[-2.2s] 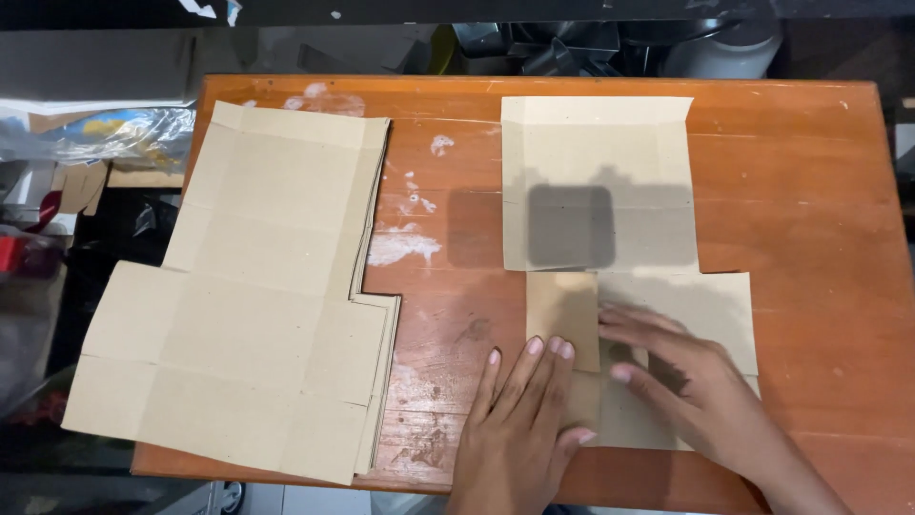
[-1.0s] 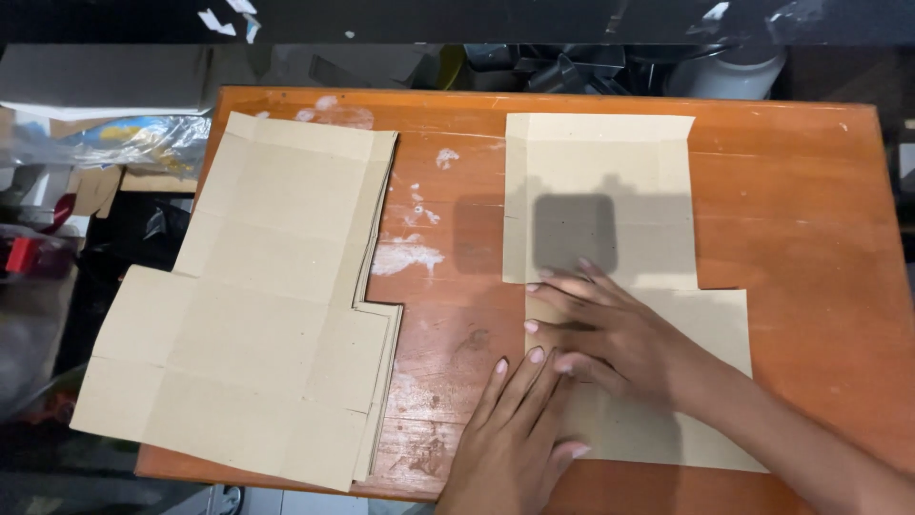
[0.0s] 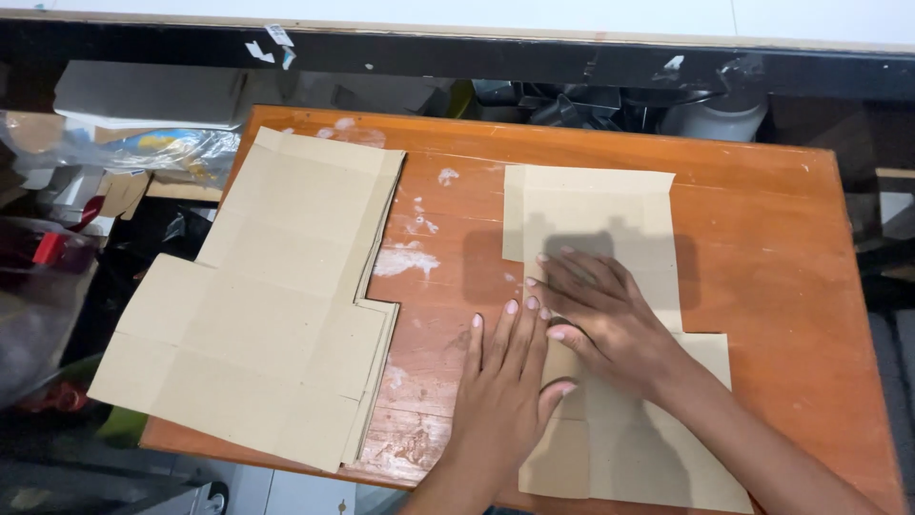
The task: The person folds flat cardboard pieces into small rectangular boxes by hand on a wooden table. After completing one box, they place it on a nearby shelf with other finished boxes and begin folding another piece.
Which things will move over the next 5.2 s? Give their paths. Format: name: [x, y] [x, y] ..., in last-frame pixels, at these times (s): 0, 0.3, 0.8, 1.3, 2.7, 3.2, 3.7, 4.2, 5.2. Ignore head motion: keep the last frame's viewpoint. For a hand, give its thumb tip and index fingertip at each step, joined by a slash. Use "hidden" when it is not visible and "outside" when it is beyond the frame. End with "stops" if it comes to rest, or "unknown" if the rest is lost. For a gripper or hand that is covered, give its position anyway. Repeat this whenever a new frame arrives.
brown cardboard box blank: [603, 332] [605, 331] [604, 329] [600, 355] [597, 333] stops
left hand: [575, 383]/[546, 313] [574, 383]/[542, 317] [570, 383]/[545, 318] [551, 337]/[518, 263] [575, 356]/[536, 283] [573, 353]/[538, 283] stops
right hand: [551, 327]/[530, 284] [544, 318]/[520, 274] [561, 315]/[530, 288] [552, 346]/[533, 303] [534, 263]/[506, 232] [531, 278]/[503, 229] [492, 226]/[490, 181] [521, 191]/[489, 166] [519, 169]/[509, 137]

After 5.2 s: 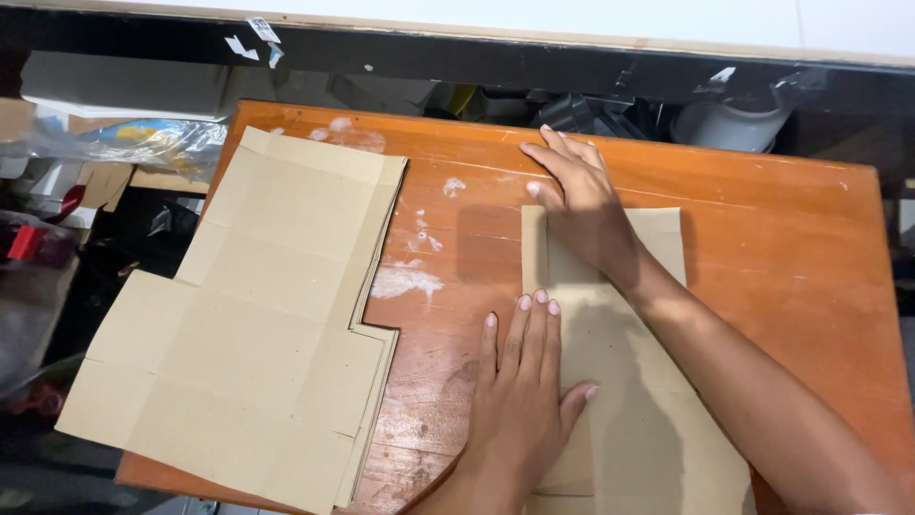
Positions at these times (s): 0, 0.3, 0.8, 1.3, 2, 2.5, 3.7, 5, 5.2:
brown cardboard box blank: [618, 365] [620, 374] [635, 374] [631, 378] [618, 357] [615, 361] [613, 360] [617, 368] [623, 376]
left hand: [594, 383]/[553, 306] [594, 386]/[555, 309] [605, 390]/[564, 310] [569, 284]/[562, 208] [596, 285]/[601, 226] [598, 282]/[599, 229] [597, 283]/[594, 229] [610, 326]/[634, 300] [604, 321]/[634, 297]
right hand: [536, 183]/[525, 146] [684, 198]/[680, 168] [699, 231]/[691, 217] [676, 238]/[680, 209] [641, 220]/[651, 174] [640, 210]/[661, 143] [651, 253]/[687, 256] [655, 335]/[699, 315] [672, 370]/[679, 330]

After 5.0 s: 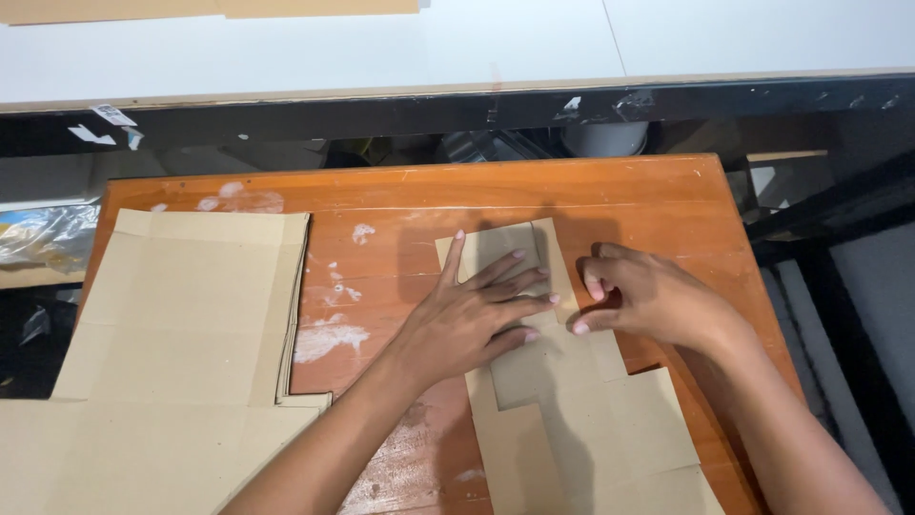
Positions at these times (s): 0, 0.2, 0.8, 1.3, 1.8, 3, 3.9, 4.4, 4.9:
brown cardboard box blank: [552, 375] [559, 381] [557, 385] [552, 392] [547, 396] [521, 382] [513, 363] [505, 358] [506, 360]
left hand: [536, 337]/[553, 307] [531, 333]/[552, 305] [518, 341]/[565, 340] [529, 341]/[558, 342] [543, 361]/[555, 345] [555, 380]/[545, 332] [607, 460]/[633, 437] [583, 442]/[583, 468] [556, 446]/[568, 468]
right hand: [579, 335]/[611, 308] [598, 365]/[597, 326] [581, 347]/[580, 295] [590, 396]/[590, 279] [669, 455]/[658, 390] [668, 510]/[727, 405] [600, 509]/[599, 498] [609, 439]/[647, 339] [597, 443]/[669, 349]

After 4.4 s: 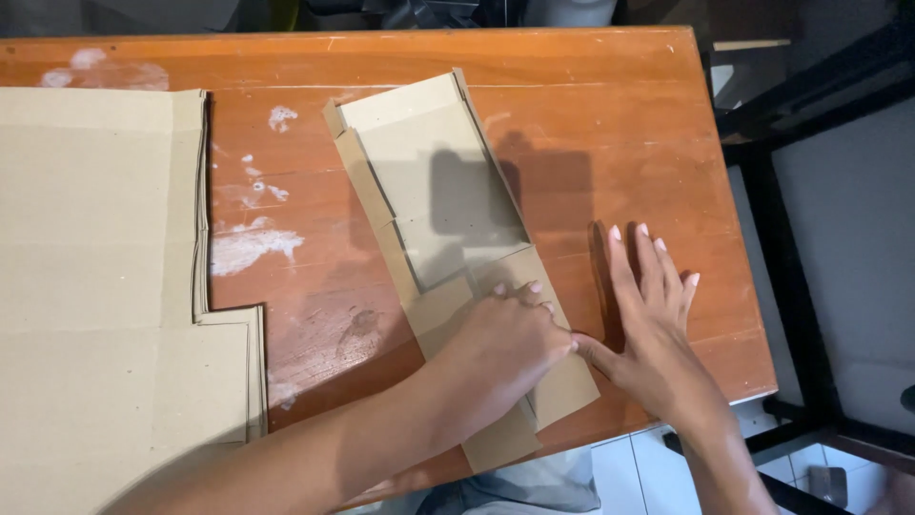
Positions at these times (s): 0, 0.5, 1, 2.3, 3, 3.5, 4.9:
brown cardboard box blank: [460, 265] [461, 267] [466, 269] [461, 329] [459, 306] [461, 321] [444, 317]
left hand: [542, 343]/[542, 367] [515, 349]/[528, 369] [514, 341]/[524, 354] [445, 400]/[455, 383] [437, 512]/[372, 407] outside/[413, 394] [397, 476]/[411, 393]
right hand: [568, 337]/[610, 233] [557, 341]/[632, 242] [552, 327]/[637, 228] [622, 430]/[568, 353] [574, 493]/[572, 349] [614, 490]/[554, 384] [565, 437]/[543, 409]

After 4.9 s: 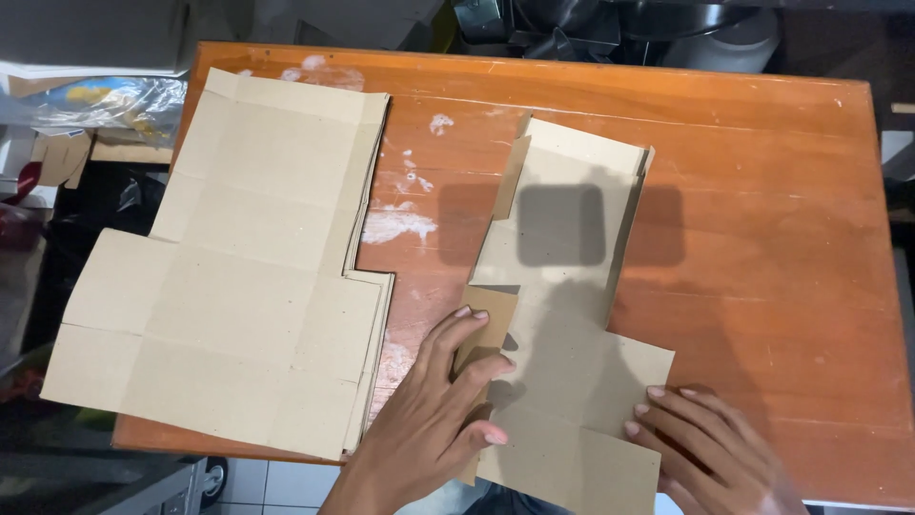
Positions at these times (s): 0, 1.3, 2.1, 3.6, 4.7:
brown cardboard box blank: [550, 312] [542, 297] [543, 279] [582, 297] [617, 299]
left hand: [495, 431]/[508, 372] [514, 442]/[515, 317] [457, 320]/[441, 216] [525, 277]/[511, 241] [535, 451]/[508, 236]
right hand: [648, 462]/[630, 427] [649, 348]/[685, 295] [647, 328]/[627, 257] [631, 269]/[626, 217] [671, 246]/[643, 224]

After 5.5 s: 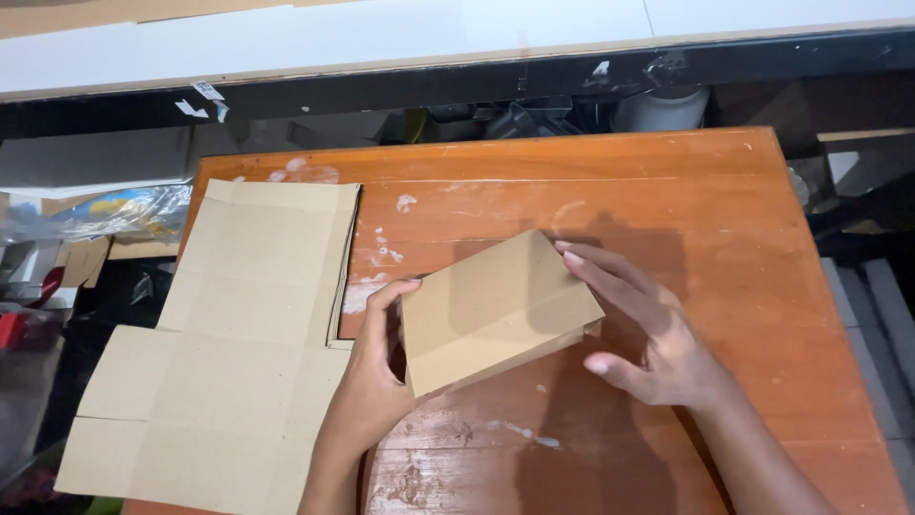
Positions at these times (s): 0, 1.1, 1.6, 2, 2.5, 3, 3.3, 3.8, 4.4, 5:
brown cardboard box blank: [496, 315] [494, 316] [487, 301] [478, 300] [473, 294] [467, 299] [463, 296] [461, 295] [475, 297] [476, 291]
left hand: [460, 379]/[417, 287] [440, 362]/[424, 288] [403, 339]/[415, 302] [391, 340]/[406, 298] [404, 347]/[391, 278] [401, 363]/[375, 264] [389, 338]/[385, 270] [398, 354]/[376, 265] [449, 393]/[413, 286] [448, 402]/[414, 285]
right hand: [587, 350]/[571, 260] [581, 326]/[567, 313] [576, 318]/[571, 293] [573, 319]/[562, 291] [567, 320]/[553, 294] [557, 318]/[547, 293] [554, 320]/[541, 293] [552, 319]/[540, 293] [570, 313]/[558, 290] [572, 312]/[557, 291]

